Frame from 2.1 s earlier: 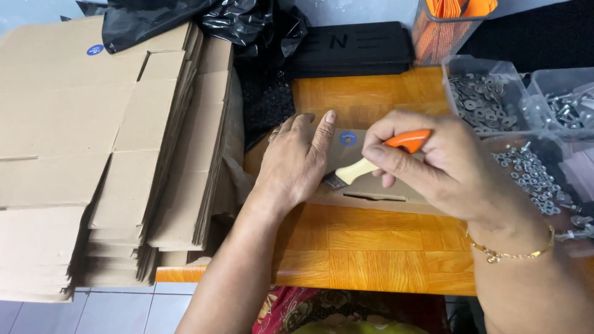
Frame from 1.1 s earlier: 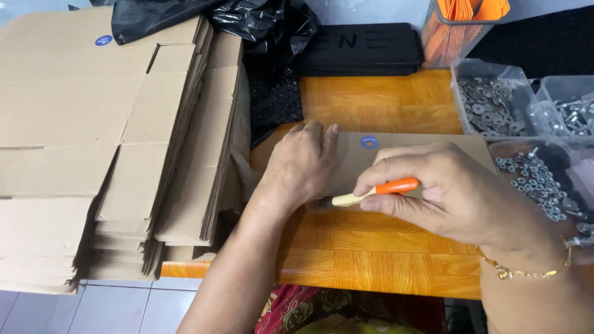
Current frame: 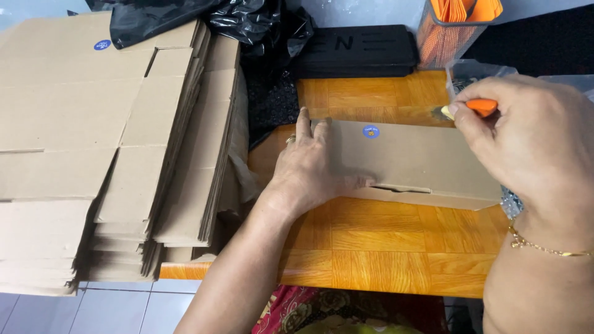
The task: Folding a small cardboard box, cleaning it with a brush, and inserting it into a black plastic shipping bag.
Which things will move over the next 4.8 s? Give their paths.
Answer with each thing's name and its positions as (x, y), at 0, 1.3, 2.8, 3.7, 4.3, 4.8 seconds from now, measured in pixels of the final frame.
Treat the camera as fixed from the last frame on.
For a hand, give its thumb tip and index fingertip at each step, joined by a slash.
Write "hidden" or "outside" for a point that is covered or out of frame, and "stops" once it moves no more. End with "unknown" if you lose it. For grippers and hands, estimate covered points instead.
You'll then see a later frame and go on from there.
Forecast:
small brush with cream and orange handle: (459, 110) (449, 119) (455, 126) stops
small folded cardboard box: (404, 162) (408, 162) (402, 162) (369, 164) stops
black plastic shipping bag: (171, 16) (171, 16) (171, 16) (171, 16) (171, 16) outside
left hand: (374, 186)/(325, 128) (355, 196)/(333, 123) (358, 175)/(327, 124) (277, 64)/(280, 55) (252, 66)/(243, 64) (249, 62)/(248, 62)
right hand: (459, 107)/(460, 98) (434, 138)/(445, 113) (376, 192)/(369, 125) (353, 117)/(352, 89) (246, 11)/outside (255, 9)/(258, 13)

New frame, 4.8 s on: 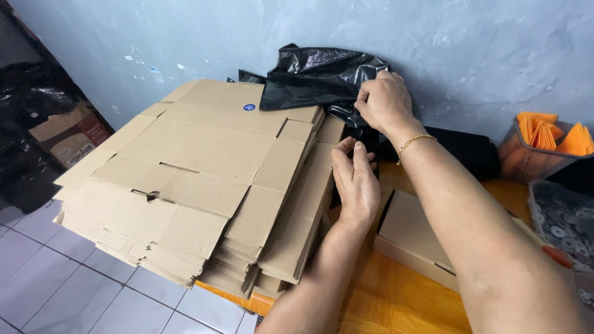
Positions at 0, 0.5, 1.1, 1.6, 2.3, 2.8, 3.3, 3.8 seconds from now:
black plastic shipping bag: (317, 79) (317, 81) (338, 88) (318, 93) (318, 110) (379, 132) (424, 167) (467, 184)
left hand: (357, 144)/(352, 141) (359, 146)/(360, 143) (358, 136)/(350, 124) (351, 127)/(354, 118) (367, 134)/(365, 135) (390, 153)/(381, 144) (399, 166)/(395, 157) (414, 186)/(436, 187)
right hand: (361, 102)/(362, 105) (351, 92)/(351, 93) (366, 118)/(367, 115) (362, 107)/(360, 104) (363, 129)/(365, 116) (433, 160)/(427, 150) (464, 187)/(459, 171) (485, 194)/(476, 177)

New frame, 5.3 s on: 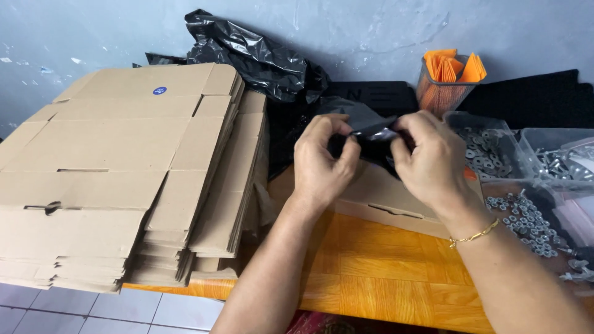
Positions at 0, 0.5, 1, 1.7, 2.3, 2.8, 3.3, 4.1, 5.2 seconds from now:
small folded cardboard box: (401, 195) (401, 195) (401, 195) (401, 195) (401, 195) (401, 195) (397, 192) (418, 220) (426, 229)
black plastic shipping bag: (362, 130) (387, 98) (374, 91) (370, 122) (371, 112) (359, 125) (342, 122) (352, 126) (356, 119)
left hand: (354, 138)/(351, 133) (374, 158)/(318, 82) (345, 139)/(346, 125) (319, 138)/(312, 123) (307, 143)/(305, 119) (360, 151)/(350, 116) (331, 149)/(330, 126) (313, 135)/(315, 125) (347, 155)/(362, 132)
right hand: (397, 134)/(395, 126) (407, 126)/(390, 123) (380, 146)/(381, 117) (420, 116)/(417, 108) (436, 125)/(430, 104) (392, 151)/(390, 131) (372, 231)/(374, 165) (412, 274)/(405, 150) (394, 258)/(405, 166)

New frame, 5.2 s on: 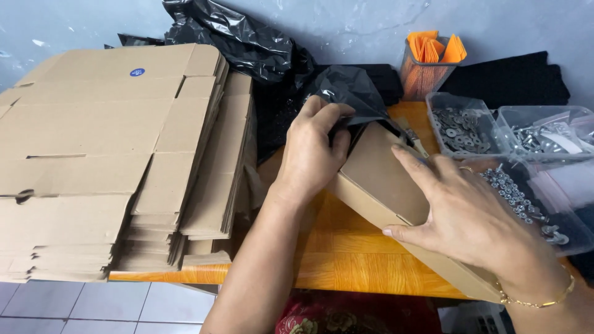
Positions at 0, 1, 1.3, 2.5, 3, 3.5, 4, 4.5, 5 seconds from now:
small folded cardboard box: (413, 206) (410, 191) (405, 177) (392, 161) (385, 157) (377, 155) (373, 145) (380, 152) (386, 153)
black plastic shipping bag: (345, 97) (335, 91) (342, 83) (343, 85) (335, 97) (340, 100) (336, 93) (355, 88) (369, 92)
left hand: (337, 134)/(352, 111) (368, 151)/(375, 148) (329, 130)/(322, 110) (403, 162)/(391, 151) (370, 110)/(331, 117) (349, 116)/(327, 123) (364, 120)/(336, 120) (375, 124)/(348, 114) (377, 132)/(355, 114)
right hand: (385, 234)/(393, 144) (375, 188)/(387, 115) (379, 171)/(398, 105) (401, 157)/(415, 109) (365, 164)/(392, 114) (377, 192)/(407, 114) (371, 177)/(397, 115) (400, 132)/(410, 118) (403, 134)/(424, 92)

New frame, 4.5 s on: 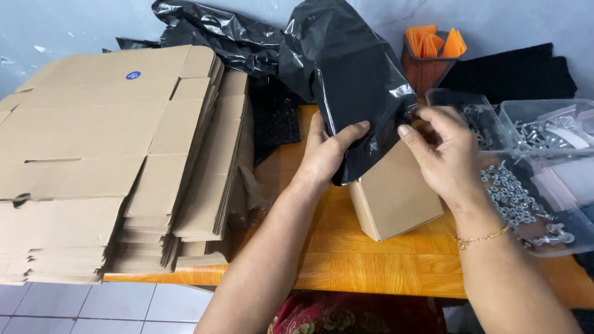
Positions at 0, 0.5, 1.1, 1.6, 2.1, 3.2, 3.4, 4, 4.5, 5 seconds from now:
small folded cardboard box: (379, 148) (385, 150) (378, 148) (371, 137) (378, 122) (374, 130) (373, 126) (382, 130) (400, 114) (393, 167)
black plastic shipping bag: (353, 83) (366, 88) (362, 85) (346, 80) (364, 82) (354, 96) (353, 96) (357, 105) (376, 97) (366, 167)
left hand: (373, 120)/(347, 111) (375, 129)/(353, 111) (365, 125)/(340, 118) (345, 110)/(330, 110) (373, 123)/(346, 117) (360, 113)/(334, 111) (373, 110)/(332, 108) (343, 105)/(326, 110) (336, 101)/(330, 118) (391, 140)/(357, 103)
right hand: (399, 128)/(410, 113) (402, 130)/(422, 86) (412, 145)/(417, 150) (406, 217)/(398, 118) (389, 160)/(396, 125) (440, 132)/(436, 85) (408, 137)/(405, 119) (458, 120)/(434, 98) (485, 104)/(479, 95) (453, 135)/(440, 124)

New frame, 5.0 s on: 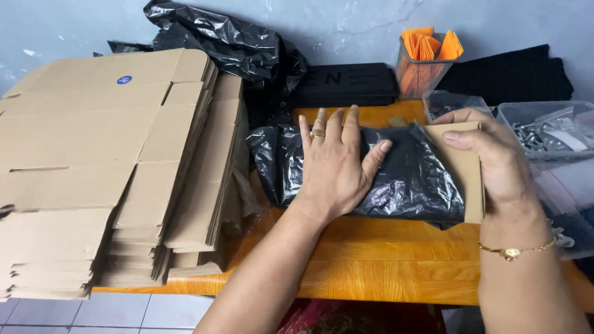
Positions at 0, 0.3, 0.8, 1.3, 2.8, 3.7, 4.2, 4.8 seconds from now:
small folded cardboard box: (390, 172) (370, 175) (368, 174) (388, 183) (389, 188) (374, 182) (405, 151) (411, 106)
black plastic shipping bag: (362, 172) (347, 173) (347, 174) (365, 183) (373, 189) (361, 183) (398, 150) (408, 98)
left hand: (387, 145)/(353, 107) (408, 158)/(383, 127) (399, 142)/(396, 122) (369, 137)/(337, 158) (396, 148)/(347, 160) (378, 135)/(338, 148) (323, 97)/(286, 104) (288, 82)/(306, 89)
right hand: (450, 139)/(437, 128) (428, 137)/(411, 119) (424, 146)/(414, 133) (441, 147)/(429, 139) (483, 110)/(414, 124) (422, 163)/(427, 113) (494, 112)/(491, 103) (528, 96)/(522, 99)

